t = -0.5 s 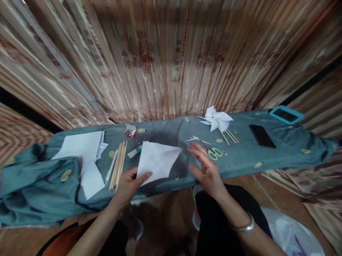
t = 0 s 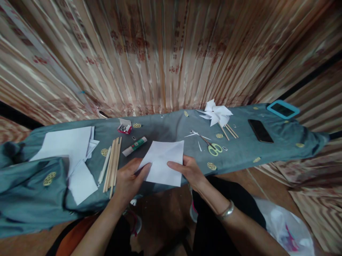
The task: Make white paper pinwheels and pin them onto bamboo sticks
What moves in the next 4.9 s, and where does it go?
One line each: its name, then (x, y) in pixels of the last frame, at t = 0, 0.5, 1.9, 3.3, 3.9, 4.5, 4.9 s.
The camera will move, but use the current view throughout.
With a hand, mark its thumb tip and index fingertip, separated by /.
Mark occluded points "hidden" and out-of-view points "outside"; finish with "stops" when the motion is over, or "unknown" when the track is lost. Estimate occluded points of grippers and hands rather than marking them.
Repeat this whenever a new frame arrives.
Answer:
creased white paper square: (163, 162) (161, 153) (136, 125) (149, 127) (149, 128) (152, 130) (152, 130)
green-handled scissors: (211, 146) (211, 146) (169, 151) stops
left hand: (149, 164)/(149, 166) (150, 158)/(148, 156) (125, 132)/(122, 129) (140, 133)/(138, 131) (139, 133)/(137, 131) (143, 135)/(140, 133) (143, 135)/(141, 134)
right hand: (167, 164)/(168, 160) (176, 153)/(174, 154) (171, 157)/(163, 151) (170, 159)/(164, 156) (169, 162)/(164, 156) (169, 161)/(165, 155) (168, 159)/(165, 155)

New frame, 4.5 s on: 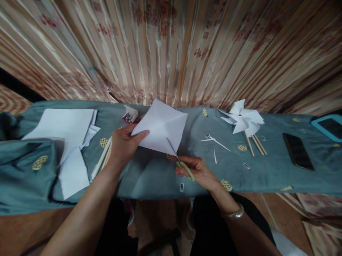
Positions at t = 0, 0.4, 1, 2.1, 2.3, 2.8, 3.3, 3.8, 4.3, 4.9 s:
creased white paper square: (161, 127) (161, 127) (164, 128) (166, 131) (165, 131) (165, 132) (163, 131) (169, 150) (174, 147) (164, 132)
green-handled scissors: (179, 161) (179, 160) (179, 161) (181, 161) (181, 162) (180, 161) (180, 166) (214, 143) (202, 144) (194, 148)
left hand: (150, 132)/(146, 128) (150, 132)/(147, 129) (153, 134)/(150, 131) (156, 137)/(153, 134) (156, 137)/(153, 134) (156, 138)/(153, 134) (153, 137)/(149, 134) (158, 151)/(155, 148) (153, 135)/(156, 131) (172, 144)/(165, 133)
right hand: (176, 172)/(171, 161) (176, 169)/(171, 161) (176, 170)/(174, 157) (175, 170)/(174, 156) (175, 170)/(174, 157) (174, 170)/(173, 157) (178, 178)/(173, 164) (202, 156)/(203, 139) (192, 151)/(194, 141) (182, 154)/(183, 147)

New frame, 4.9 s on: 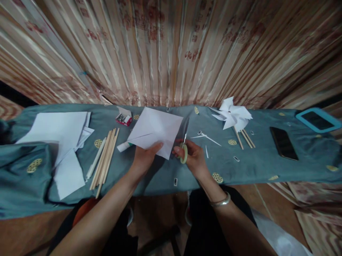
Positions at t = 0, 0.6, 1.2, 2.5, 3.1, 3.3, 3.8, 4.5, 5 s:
creased white paper square: (156, 131) (144, 121) (149, 121) (151, 123) (151, 123) (150, 124) (150, 124) (153, 126) (155, 128)
green-handled scissors: (184, 144) (172, 168) (172, 166) (170, 163) (170, 163) (170, 163) (171, 164) (170, 163) (170, 161)
left hand: (164, 141)/(157, 132) (155, 133)/(145, 123) (157, 133)/(149, 128) (159, 135)/(153, 131) (157, 135)/(150, 129) (156, 136)/(150, 129) (155, 137)/(151, 132) (157, 139)/(151, 132) (159, 140)/(153, 131)
right hand: (172, 150)/(175, 144) (164, 178)/(164, 173) (165, 175)/(164, 173) (163, 173)/(164, 170) (162, 176)/(164, 169) (162, 176)/(163, 169) (162, 176)/(164, 170) (162, 175)/(164, 169) (162, 173)/(164, 167)

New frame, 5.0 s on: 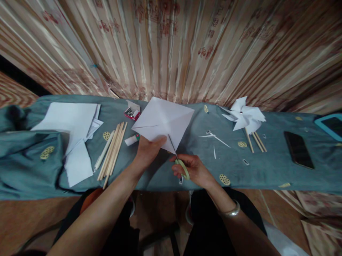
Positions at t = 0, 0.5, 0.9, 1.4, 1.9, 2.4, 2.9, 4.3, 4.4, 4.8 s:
creased white paper square: (164, 123) (166, 124) (167, 125) (169, 127) (169, 127) (168, 128) (168, 127) (158, 129) (167, 138) (176, 153)
green-handled scissors: (178, 159) (178, 158) (178, 158) (179, 157) (179, 158) (179, 157) (179, 158) (209, 145) (212, 139) (202, 140)
left hand: (167, 136)/(161, 127) (168, 139)/(163, 128) (169, 140)/(163, 132) (170, 142)/(165, 135) (170, 142)/(165, 136) (170, 142)/(164, 136) (170, 142)/(164, 136) (158, 141)/(152, 130) (163, 148)/(159, 139) (171, 157)/(168, 148)
right hand: (169, 170)/(170, 164) (170, 169)/(170, 163) (169, 168)/(171, 164) (170, 168)/(177, 167) (170, 167)/(176, 167) (170, 167)/(177, 167) (170, 167)/(176, 167) (210, 147)/(197, 148) (212, 139)/(199, 140) (192, 147)/(192, 141)

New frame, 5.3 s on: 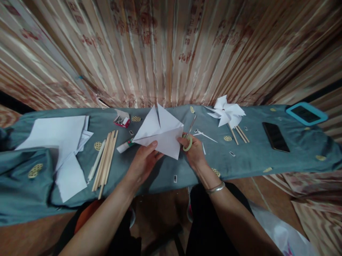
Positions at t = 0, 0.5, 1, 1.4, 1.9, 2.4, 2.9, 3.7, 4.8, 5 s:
creased white paper square: (161, 133) (143, 124) (150, 127) (150, 127) (149, 127) (148, 127) (153, 130) (156, 132) (158, 133) (158, 134)
green-handled scissors: (189, 134) (177, 160) (172, 165) (171, 164) (171, 165) (170, 164) (171, 164) (171, 163) stops
left hand: (158, 141)/(158, 137) (137, 128)/(137, 127) (141, 130)/(141, 127) (142, 130)/(141, 128) (140, 131)/(140, 126) (139, 132)/(139, 127) (144, 133)/(144, 128) (147, 135)/(148, 131) (150, 136)/(149, 133) (151, 137)/(149, 134)
right hand: (176, 138)/(179, 136) (173, 164)/(168, 162) (164, 175)/(165, 172) (164, 175)/(165, 171) (164, 176)/(166, 171) (164, 178)/(166, 170) (164, 173)/(166, 169) stops

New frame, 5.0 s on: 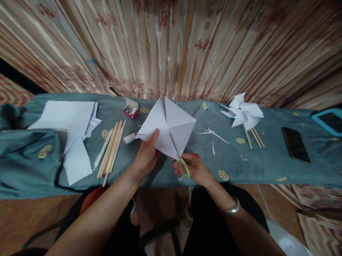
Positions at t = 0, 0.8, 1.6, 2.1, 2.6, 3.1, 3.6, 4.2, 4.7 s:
creased white paper square: (168, 127) (166, 126) (170, 147) (174, 131) (170, 126) (150, 110) (163, 116) (161, 115) (161, 114)
green-handled scissors: (180, 158) (179, 158) (208, 138) (202, 136) (194, 134) (179, 160) (180, 158) stops
left hand: (159, 129)/(158, 126) (158, 129)/(158, 126) (164, 141)/(162, 138) (152, 124)/(169, 127) (173, 138)/(167, 131) (157, 124)/(148, 114) (166, 130)/(161, 124) (164, 130)/(159, 123) (163, 129)/(159, 123)
right hand: (170, 169)/(172, 163) (169, 168)/(171, 162) (194, 148)/(198, 135) (189, 139)/(193, 135) (182, 137)/(186, 133) (171, 171)/(170, 165) (170, 167)/(172, 165) stops

